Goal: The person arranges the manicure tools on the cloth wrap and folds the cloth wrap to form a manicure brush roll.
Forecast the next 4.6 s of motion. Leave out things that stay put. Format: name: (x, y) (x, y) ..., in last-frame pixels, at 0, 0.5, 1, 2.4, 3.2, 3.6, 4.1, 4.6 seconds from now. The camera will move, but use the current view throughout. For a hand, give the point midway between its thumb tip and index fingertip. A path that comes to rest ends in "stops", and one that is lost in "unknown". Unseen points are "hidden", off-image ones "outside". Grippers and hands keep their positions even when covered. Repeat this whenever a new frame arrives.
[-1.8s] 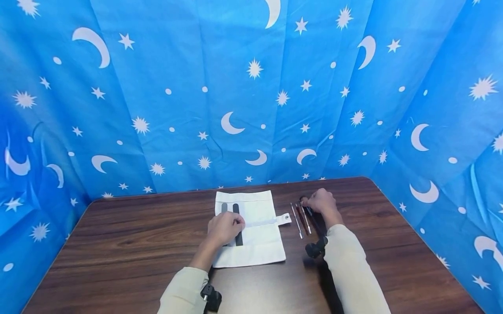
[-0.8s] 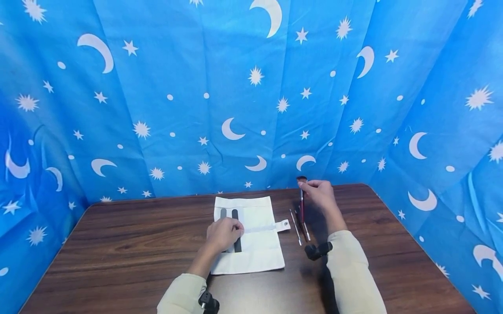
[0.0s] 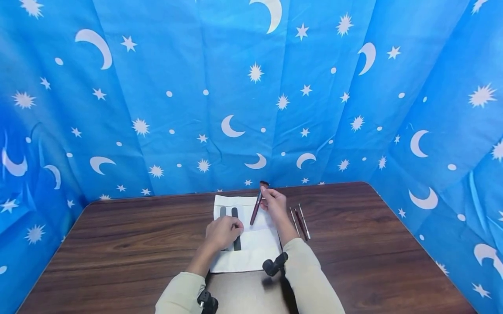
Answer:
large red-handled brush: (258, 203) (252, 206) (251, 207) (247, 228) stops
left hand: (246, 230) (246, 229) (246, 229) (246, 227) (246, 227) (252, 224) (258, 225) (257, 228)
right hand: (265, 190) (260, 193) (259, 193) (250, 216) (250, 215) (266, 203) (304, 194) (305, 207)

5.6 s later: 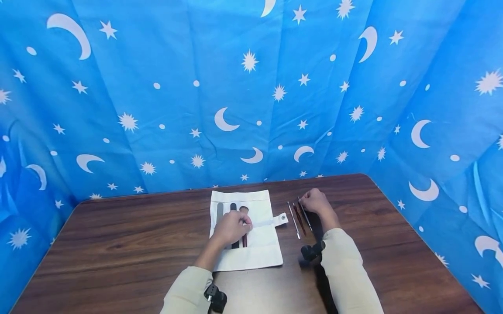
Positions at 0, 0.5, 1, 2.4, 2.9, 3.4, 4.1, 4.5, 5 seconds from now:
thin silver manicure tool: (305, 215) (303, 203) (282, 197) (256, 204) (258, 206) (254, 216) (256, 227) stops
right hand: (307, 203) (302, 188) (280, 183) (261, 191) (262, 190) (258, 198) (259, 210) (258, 214) (259, 217)

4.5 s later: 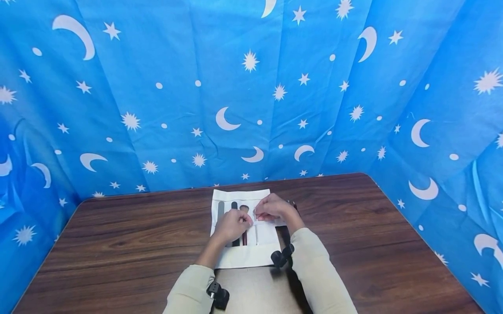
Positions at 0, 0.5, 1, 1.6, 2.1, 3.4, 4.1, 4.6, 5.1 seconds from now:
slim red-brown nail brush: (297, 211) (297, 211) (297, 211) (297, 211) (302, 221) (304, 216) (284, 197) (269, 194) (261, 206)
left hand: (255, 223) (255, 223) (255, 224) (259, 222) stops
right hand: (258, 212) (260, 215) (273, 199) (299, 205) (300, 207) (301, 201) (287, 182) (276, 177) (263, 189)

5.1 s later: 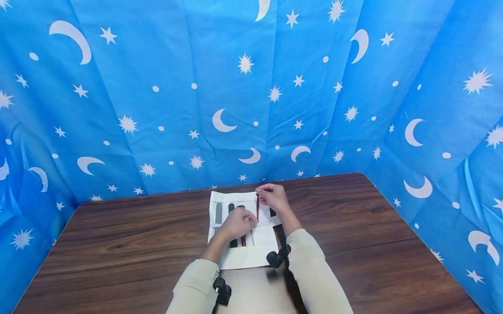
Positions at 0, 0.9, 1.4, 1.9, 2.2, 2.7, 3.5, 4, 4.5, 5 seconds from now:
slim red-brown nail brush: (258, 207) (259, 219) (260, 225) (260, 230) stops
thin silver manicure tool: (291, 220) (291, 220) (291, 220) (291, 220) (291, 220) (291, 220) (291, 220) (295, 218) (294, 204) (275, 199)
right hand: (260, 190) (260, 202) (261, 206) (262, 215) (263, 217) (277, 202) (290, 208) (294, 207) (293, 187) (280, 180)

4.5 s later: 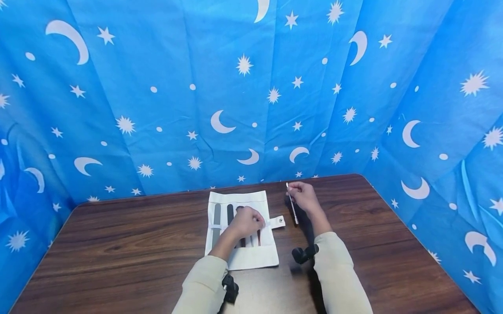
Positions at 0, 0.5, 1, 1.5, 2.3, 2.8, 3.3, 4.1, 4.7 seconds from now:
thin silver manicure tool: (292, 204) (274, 200) (267, 208) (265, 214) (269, 228) (268, 229) (267, 230) (267, 230) (265, 221)
left hand: (267, 225) (267, 224) (267, 225) (267, 224) (267, 224) (267, 224) (247, 209) (218, 194) (204, 216)
right hand: (291, 188) (279, 181) (270, 191) (267, 197) (269, 211) (270, 216) (279, 203) (279, 269) (290, 250)

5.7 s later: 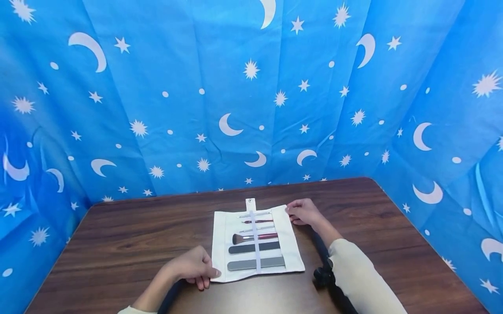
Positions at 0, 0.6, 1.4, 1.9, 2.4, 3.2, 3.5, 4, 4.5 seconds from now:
white cloth wrap: (256, 242) (256, 243) (256, 240) (254, 238) (255, 240) (255, 238) (255, 237) (253, 231) (253, 228)
left hand: (219, 276) (226, 270) (221, 261) (218, 254) (224, 250) (226, 256) (225, 251) (223, 237) (220, 232)
right hand: (290, 210) (295, 250) (299, 255) (303, 243) (296, 237) (294, 248) (295, 243) (296, 230) (294, 223)

